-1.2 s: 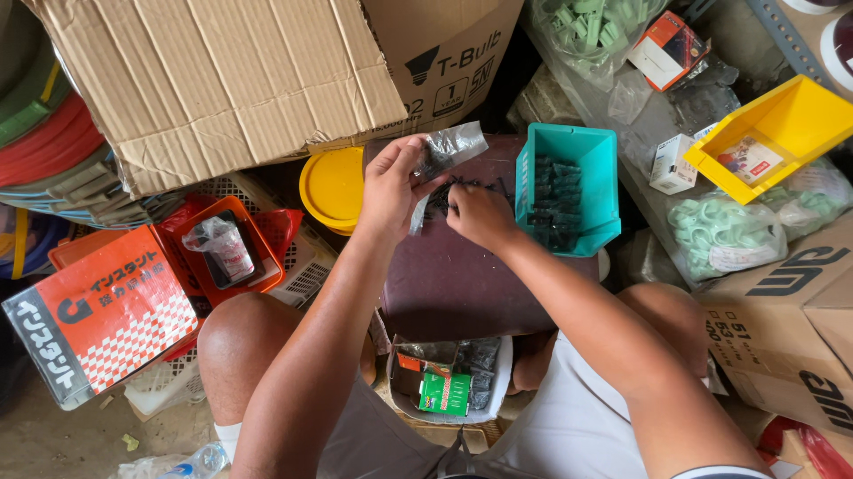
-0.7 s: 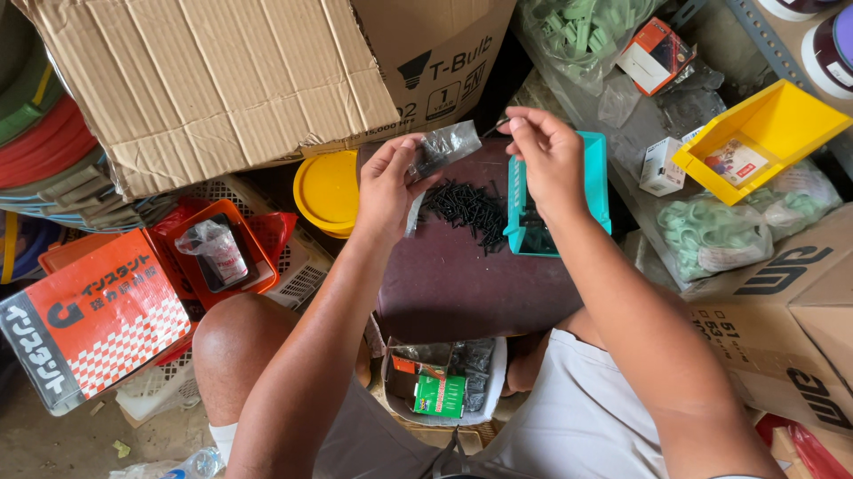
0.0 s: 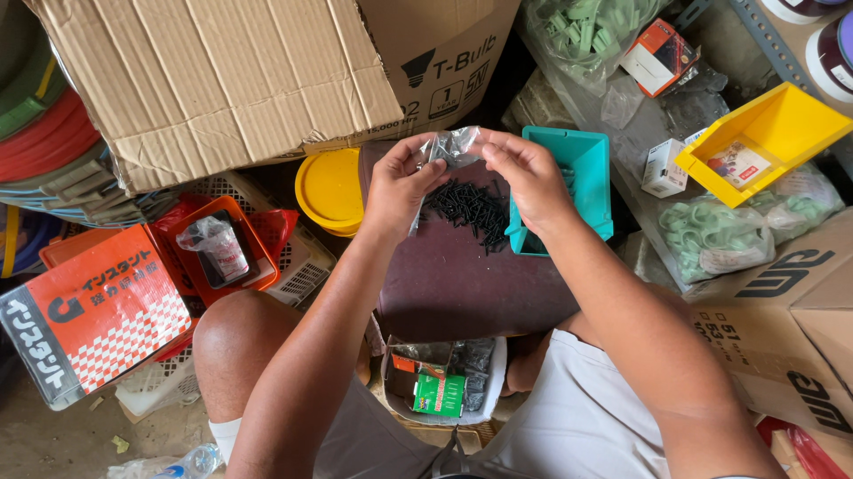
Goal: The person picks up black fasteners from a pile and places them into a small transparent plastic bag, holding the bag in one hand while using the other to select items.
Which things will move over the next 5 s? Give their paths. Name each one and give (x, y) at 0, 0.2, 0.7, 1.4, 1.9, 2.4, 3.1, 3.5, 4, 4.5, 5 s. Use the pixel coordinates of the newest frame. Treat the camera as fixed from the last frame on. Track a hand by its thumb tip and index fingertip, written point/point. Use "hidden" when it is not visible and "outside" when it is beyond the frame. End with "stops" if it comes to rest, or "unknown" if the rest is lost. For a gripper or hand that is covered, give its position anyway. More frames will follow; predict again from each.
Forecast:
small clear plastic bag of black fasteners: (449, 148) (448, 149) (453, 153) (457, 153) (457, 157) (471, 149) (461, 184) (477, 185) (505, 186) (555, 224) hidden
left hand: (443, 162)/(436, 133) (448, 162)/(438, 136) (454, 160)/(448, 138) (445, 151)/(444, 136) (442, 151)/(445, 139) (471, 166)/(460, 140) (454, 169)/(459, 169) (461, 174)/(465, 167) (499, 171)/(498, 174) (482, 154)/(484, 151) (444, 159)/(445, 160)
right hand: (482, 147)/(475, 132) (477, 147)/(472, 131) (474, 151)/(471, 136) (485, 143)/(480, 126) (460, 164)/(457, 149) (480, 154)/(479, 151) (480, 162)/(473, 157) (484, 204)/(475, 168) (514, 191)/(514, 175) (566, 225)/(566, 219) (556, 222)/(558, 229)

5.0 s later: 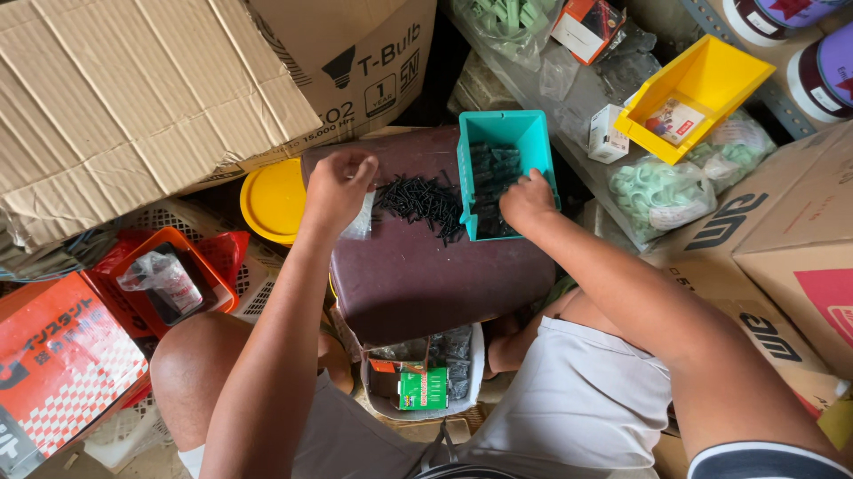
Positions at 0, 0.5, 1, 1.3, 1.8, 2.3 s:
small empty clear plastic bag: (360, 216) (360, 216) (360, 216) (342, 189) (320, 183) (296, 203)
left hand: (374, 159)/(377, 160) (351, 205)/(326, 202) (356, 221)/(331, 208) (343, 212)/(336, 210) (336, 201)/(340, 181) (361, 171)/(362, 177)
right hand: (509, 202)/(512, 209) (437, 195)/(439, 192) (424, 214)/(406, 208) (404, 196)/(408, 202) (415, 194)/(423, 202) (402, 203)/(417, 203)

